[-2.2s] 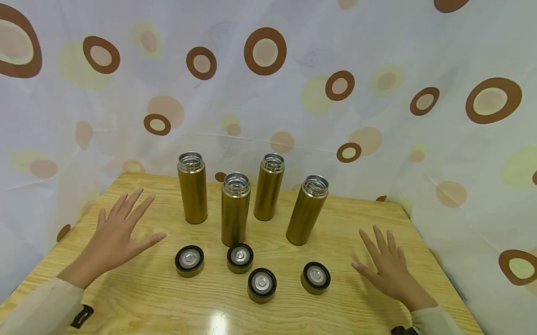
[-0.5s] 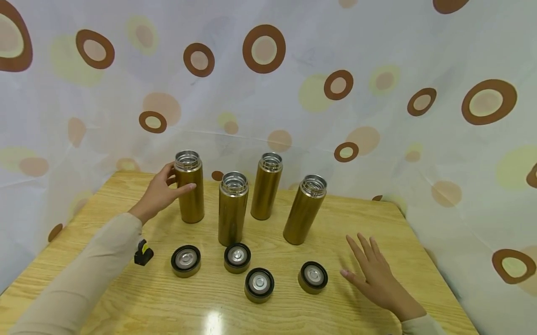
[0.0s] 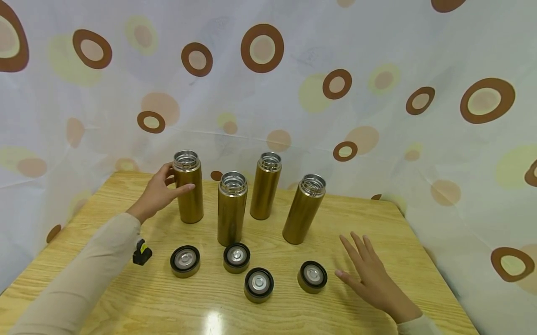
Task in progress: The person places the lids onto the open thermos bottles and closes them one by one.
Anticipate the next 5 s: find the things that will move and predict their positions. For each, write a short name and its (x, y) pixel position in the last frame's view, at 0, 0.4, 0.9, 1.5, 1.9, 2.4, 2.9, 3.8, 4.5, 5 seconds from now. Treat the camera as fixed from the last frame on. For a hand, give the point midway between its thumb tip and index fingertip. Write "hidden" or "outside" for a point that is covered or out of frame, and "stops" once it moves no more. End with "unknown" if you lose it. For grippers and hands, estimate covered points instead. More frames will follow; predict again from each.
gold and black thermos lid: (185, 261) (185, 261) (185, 261) (185, 261) (185, 261) (185, 261) (184, 261) (184, 260) (184, 257) (186, 245)
right hand: (340, 250) (322, 250) (281, 255) (225, 257) (198, 252) (189, 251) (189, 251) (192, 257) (192, 253) (194, 241)

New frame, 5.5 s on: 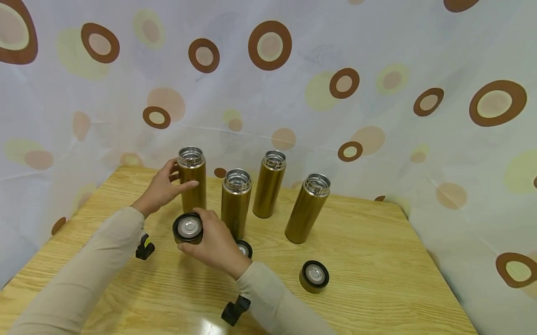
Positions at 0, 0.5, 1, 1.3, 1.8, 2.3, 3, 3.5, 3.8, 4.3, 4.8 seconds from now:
gold and black thermos lid: (189, 229) (194, 213) (201, 188) (202, 180) (208, 158) (211, 152) (200, 143) (194, 144) (191, 145) stops
right hand: (196, 223) (201, 208) (207, 185) (210, 175) (216, 153) (218, 149) (207, 140) (200, 142) (197, 143) stops

